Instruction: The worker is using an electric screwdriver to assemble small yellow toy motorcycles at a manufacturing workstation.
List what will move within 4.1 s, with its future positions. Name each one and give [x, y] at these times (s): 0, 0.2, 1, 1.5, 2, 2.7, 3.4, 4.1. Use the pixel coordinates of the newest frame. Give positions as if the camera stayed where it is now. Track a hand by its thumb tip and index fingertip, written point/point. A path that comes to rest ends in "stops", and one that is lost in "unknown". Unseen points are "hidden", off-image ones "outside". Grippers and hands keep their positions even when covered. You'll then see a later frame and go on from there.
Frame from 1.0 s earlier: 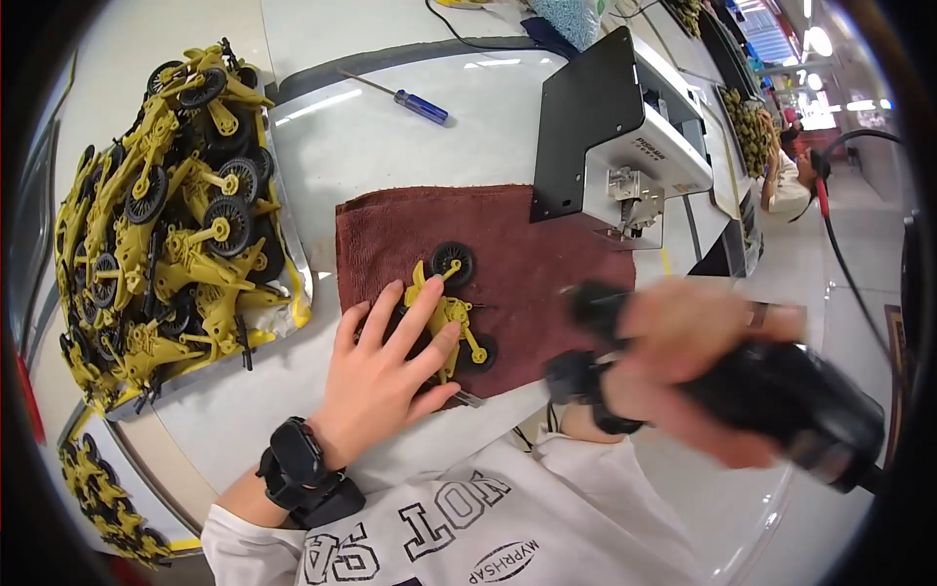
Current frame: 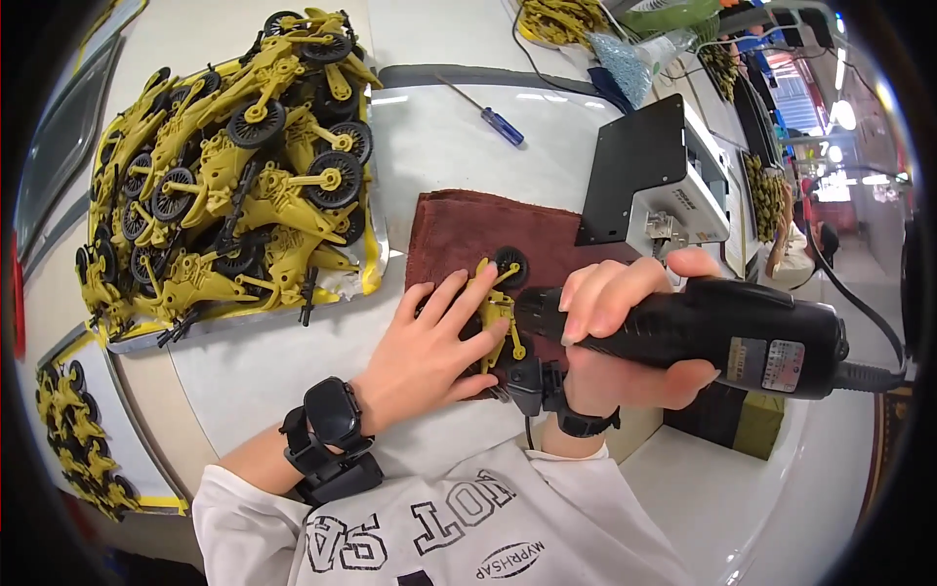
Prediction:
black electric screwdriver: [695, 331] [671, 314] [654, 312] [761, 362] [782, 259] [731, 266] [700, 240] [688, 235]
right hand: [699, 393]/[684, 237] [668, 375]/[635, 218] [582, 349]/[613, 215] [734, 353]/[764, 270] [774, 227]/[777, 219] [674, 245]/[691, 191] [612, 219]/[642, 176] [578, 218]/[623, 185]

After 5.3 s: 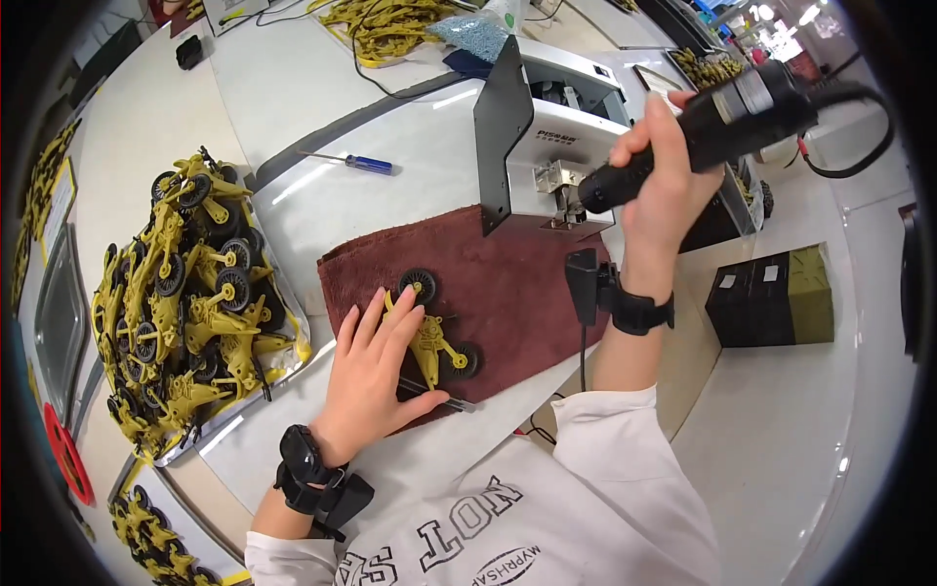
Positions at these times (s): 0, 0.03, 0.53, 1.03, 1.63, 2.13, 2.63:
black electric screwdriver: [697, 136] [701, 141] [621, 381] [557, 367] [732, 239] [626, 343] [532, 417]
left hand: [437, 393]/[418, 310] [438, 394]/[418, 310] [440, 388]/[430, 319] [442, 393]/[429, 322] [445, 394]/[444, 335] stops
right hand: [668, 99]/[683, 90] [664, 109]/[678, 100] [533, 416]/[597, 299] [477, 389]/[515, 312] [755, 196]/[754, 164] [595, 356]/[636, 252] [474, 442]/[499, 378]

